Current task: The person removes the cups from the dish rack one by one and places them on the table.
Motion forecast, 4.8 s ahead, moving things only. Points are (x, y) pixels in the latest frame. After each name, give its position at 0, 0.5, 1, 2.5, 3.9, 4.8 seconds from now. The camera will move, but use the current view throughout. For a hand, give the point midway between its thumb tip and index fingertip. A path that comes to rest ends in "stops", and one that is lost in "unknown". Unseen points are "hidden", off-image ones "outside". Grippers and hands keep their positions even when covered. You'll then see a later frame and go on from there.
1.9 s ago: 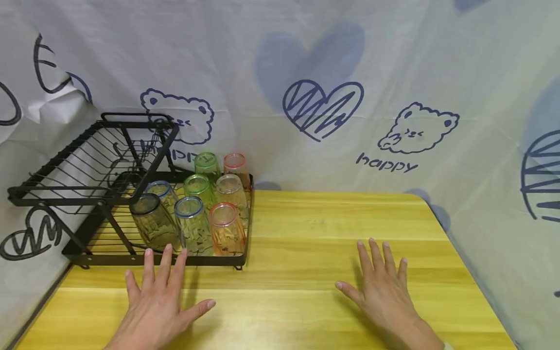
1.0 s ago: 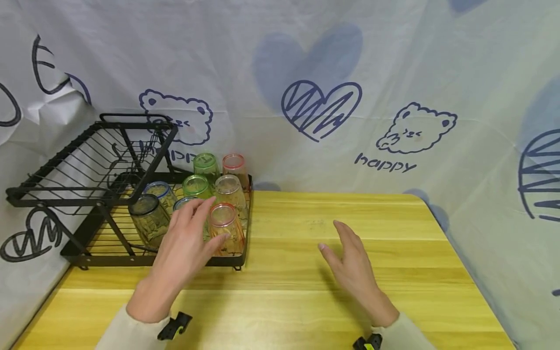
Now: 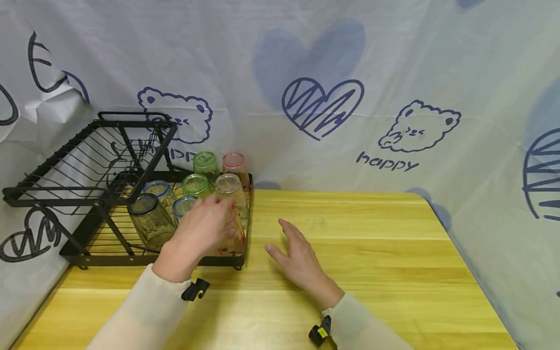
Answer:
pink translucent cup: (230, 231) (230, 223) (249, 210) (289, 228) (340, 219) (392, 211)
left hand: (236, 213) (232, 203) (236, 198) (265, 223) (252, 243) (250, 245)
right hand: (272, 228) (268, 228) (275, 214) (307, 213) (339, 199) (380, 193)

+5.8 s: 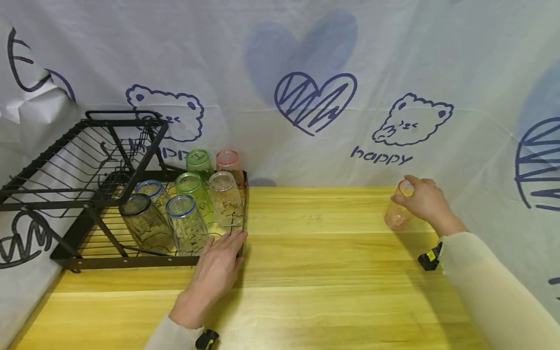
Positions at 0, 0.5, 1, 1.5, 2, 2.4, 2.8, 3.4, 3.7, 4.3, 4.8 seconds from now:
clear colorless cup: (227, 198) (227, 198) (227, 198) (227, 198) (227, 198) (227, 198) (227, 196) (227, 196) (227, 194) (232, 187) (256, 190)
left hand: (244, 242) (244, 241) (244, 241) (245, 242) (242, 209) (235, 182) (236, 180) (235, 182) (233, 184) (234, 173) (244, 181)

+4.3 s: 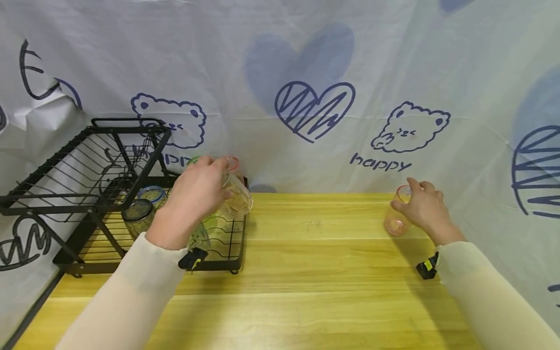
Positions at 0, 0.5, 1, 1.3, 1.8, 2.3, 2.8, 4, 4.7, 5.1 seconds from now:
clear colorless cup: (233, 193) (256, 196) (268, 214) (276, 220) (287, 234) (292, 240) (293, 241) (353, 209) (370, 211) (370, 212)
left hand: (234, 179) (245, 187) (252, 204) (257, 213) (265, 224) (270, 231) (271, 231) (248, 243) (243, 241) (243, 241)
right hand: (393, 189) (388, 184) (370, 185) (354, 191) (321, 212) (308, 228) (308, 231) (351, 192) (361, 193) (360, 193)

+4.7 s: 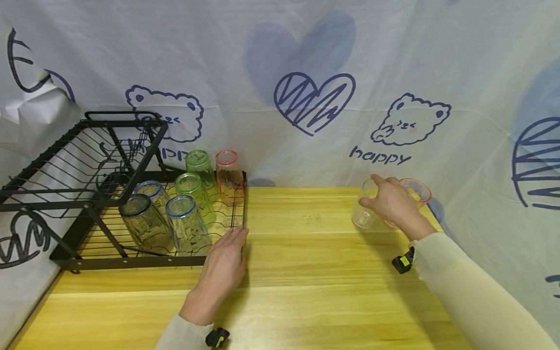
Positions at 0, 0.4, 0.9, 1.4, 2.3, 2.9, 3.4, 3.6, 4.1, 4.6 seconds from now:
left hand: (243, 236) (243, 236) (243, 235) (242, 235) (248, 202) (239, 159) (239, 159) (240, 161) (235, 165) (232, 165)

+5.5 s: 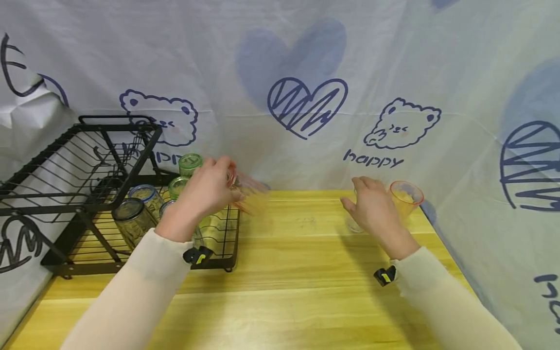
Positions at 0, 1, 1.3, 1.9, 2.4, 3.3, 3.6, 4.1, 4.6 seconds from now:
pink translucent cup: (248, 192) (277, 221) (279, 223) (282, 225) (289, 223) (325, 208) (327, 209) stops
left hand: (240, 182) (259, 218) (261, 221) (266, 226) (259, 230) (249, 246) stops
right hand: (344, 188) (301, 205) (296, 213) (299, 215) (304, 208) (313, 194) (316, 194) (318, 192) (320, 193)

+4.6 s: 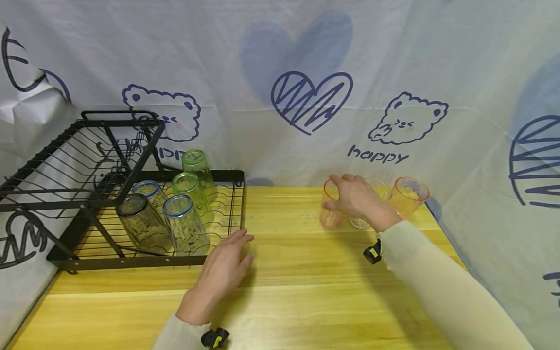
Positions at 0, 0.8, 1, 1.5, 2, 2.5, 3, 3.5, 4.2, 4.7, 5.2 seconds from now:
blue translucent cup: (185, 225) (185, 225) (185, 225) (185, 225) (185, 225) (185, 225) (186, 225) (190, 223) (219, 210) (250, 218) (264, 225)
right hand: (324, 189) (326, 189) (326, 189) (326, 190) (326, 189) (326, 189) (326, 190) (326, 189) (322, 187) (308, 190) (285, 211)

